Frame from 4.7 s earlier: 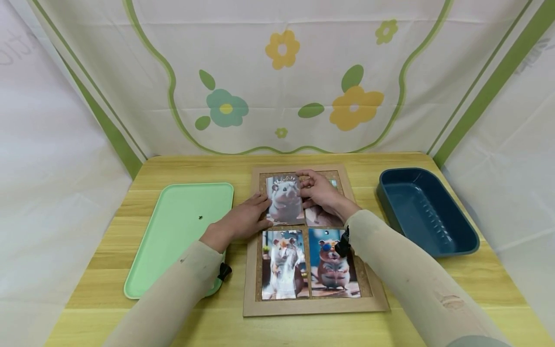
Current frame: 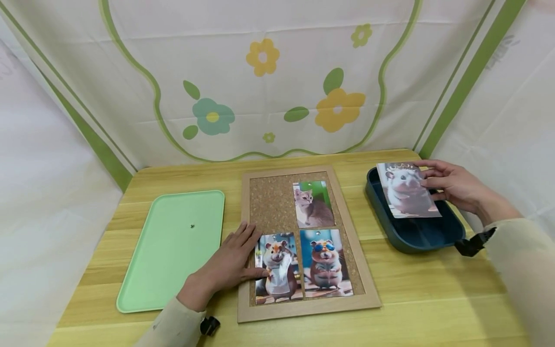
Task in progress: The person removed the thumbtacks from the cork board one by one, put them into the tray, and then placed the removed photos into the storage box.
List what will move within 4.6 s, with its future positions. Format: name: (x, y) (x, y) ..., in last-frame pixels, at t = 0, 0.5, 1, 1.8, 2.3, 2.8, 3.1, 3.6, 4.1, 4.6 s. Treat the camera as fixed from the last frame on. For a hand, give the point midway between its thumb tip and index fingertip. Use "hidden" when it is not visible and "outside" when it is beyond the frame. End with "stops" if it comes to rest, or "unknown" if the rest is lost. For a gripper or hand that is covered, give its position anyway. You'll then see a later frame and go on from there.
white hamster photo: (408, 190) (409, 199) (402, 200) (398, 202) stops
right hand: (420, 171) (417, 179) (409, 182) (406, 183) (408, 184) (412, 182) (403, 179) (382, 178) (351, 186) (338, 202)

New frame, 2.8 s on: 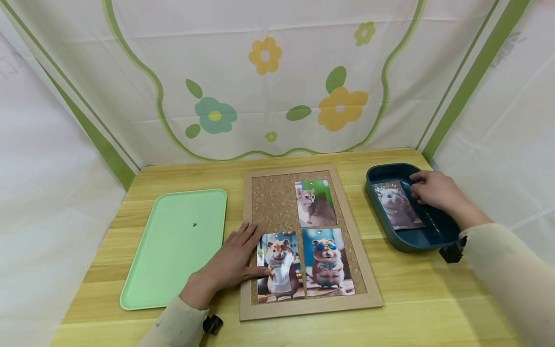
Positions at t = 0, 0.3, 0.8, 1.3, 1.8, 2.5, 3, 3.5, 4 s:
right hand: (415, 182) (405, 179) (384, 177) (353, 185) (340, 201) (335, 208) (333, 211) stops

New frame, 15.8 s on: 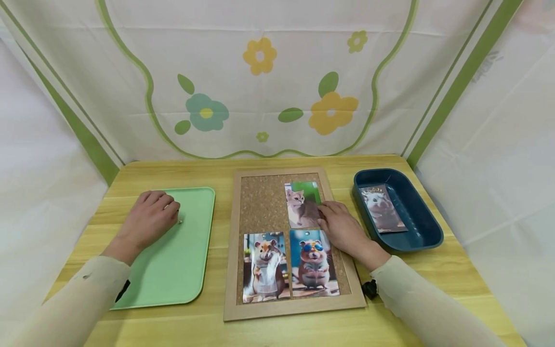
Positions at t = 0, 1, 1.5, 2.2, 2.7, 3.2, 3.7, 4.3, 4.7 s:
left hand: (172, 211) (186, 207) (226, 203) (278, 218) (294, 223) (297, 232) unknown

